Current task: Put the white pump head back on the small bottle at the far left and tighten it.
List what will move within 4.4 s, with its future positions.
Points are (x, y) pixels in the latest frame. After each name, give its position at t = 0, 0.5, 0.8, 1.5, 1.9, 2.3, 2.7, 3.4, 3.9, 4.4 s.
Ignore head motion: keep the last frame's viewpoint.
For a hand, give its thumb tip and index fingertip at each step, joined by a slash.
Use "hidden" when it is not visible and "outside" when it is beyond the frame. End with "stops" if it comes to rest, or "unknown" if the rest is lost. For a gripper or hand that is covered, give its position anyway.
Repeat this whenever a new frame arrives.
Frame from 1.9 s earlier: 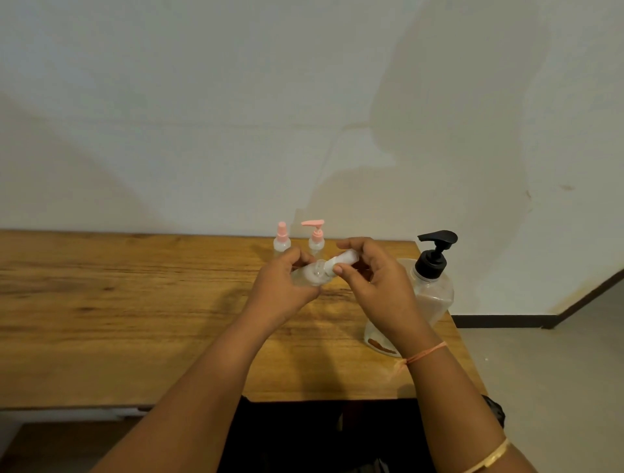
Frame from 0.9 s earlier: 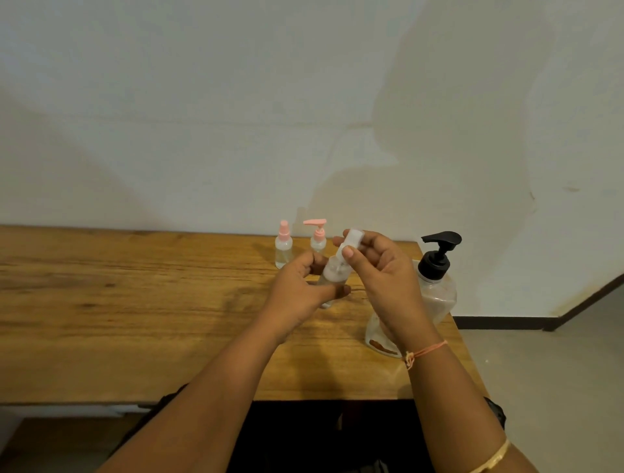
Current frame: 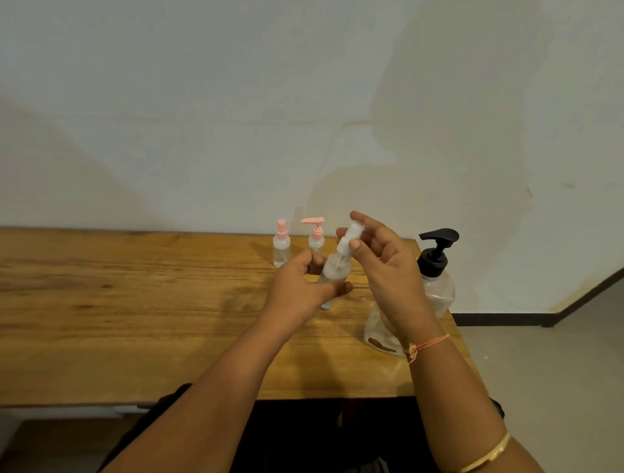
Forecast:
right hand: (351, 241)/(348, 213) (335, 242)/(354, 229) (342, 233)/(349, 210) (334, 242)/(363, 230) (344, 249)/(346, 213) (333, 243)/(356, 226) (339, 248)/(343, 224) (331, 246)/(339, 212) (338, 246)/(343, 218) (336, 238)/(351, 213)

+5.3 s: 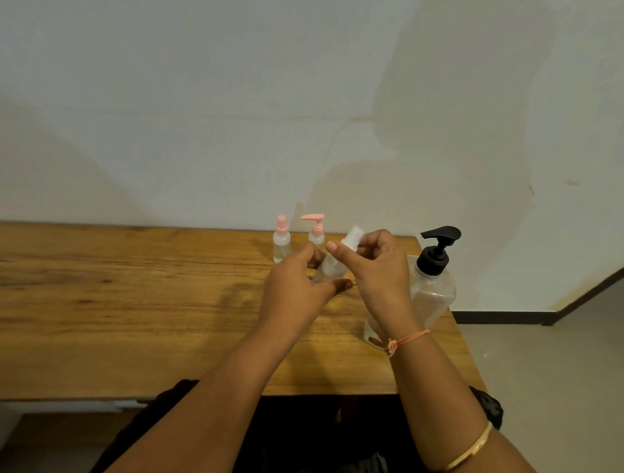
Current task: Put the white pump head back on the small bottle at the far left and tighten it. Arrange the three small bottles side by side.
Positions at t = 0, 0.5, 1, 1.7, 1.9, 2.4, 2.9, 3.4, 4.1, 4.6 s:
small clear bottle for the white pump head: (331, 269) (330, 268) (331, 274) (328, 274) (317, 275) (295, 277) (278, 271) (254, 256) (252, 244) (252, 248)
white spray pump head: (352, 239) (350, 237) (349, 233) (345, 236) (330, 238) (308, 239) (290, 237) (266, 233) (252, 225) (252, 226)
left hand: (354, 278)/(333, 266) (353, 276)/(330, 268) (350, 278)/(342, 260) (347, 277)/(348, 258) (330, 282)/(334, 265) (311, 282)/(313, 268) (294, 276)/(295, 264) (269, 264)/(261, 248) (263, 245)/(250, 232) (265, 255)/(234, 231)
right hand: (328, 241)/(350, 238) (332, 241)/(337, 228) (338, 238)/(334, 224) (334, 240)/(330, 229) (319, 245)/(313, 228) (293, 245)/(289, 237) (275, 244)/(271, 237) (285, 243)/(282, 234) (314, 254)/(310, 247) (320, 246)/(335, 227)

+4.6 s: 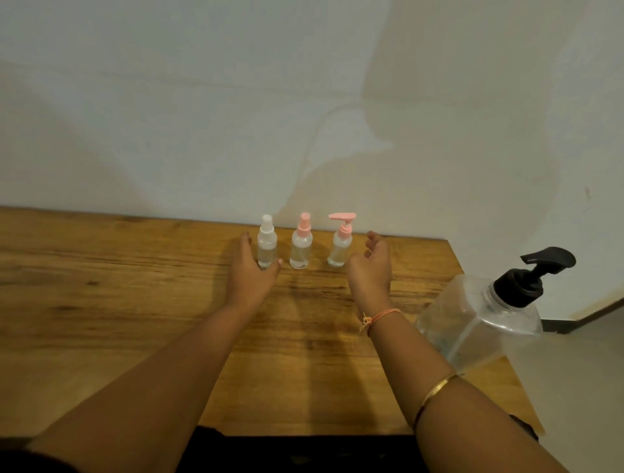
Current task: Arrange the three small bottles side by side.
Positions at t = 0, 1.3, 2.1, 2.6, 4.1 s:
small clear bottle for the white pump head: (266, 249) (283, 245) (285, 230) stops
white spray pump head: (267, 223) (284, 220) (285, 204) stops
small clear bottle with pink spray top: (301, 242) (303, 242) (303, 226) stops
small clear bottle with pink lotion pump: (341, 241) (322, 241) (322, 225) stops
left hand: (282, 258)/(246, 228) (305, 256)/(281, 228) (305, 237)/(283, 211) (306, 235)/(260, 200) (463, 346)/(438, 278)
right hand: (349, 252)/(367, 230) (309, 252)/(318, 230) (313, 241)/(317, 213) (317, 239)/(340, 206) (473, 335)/(493, 299)

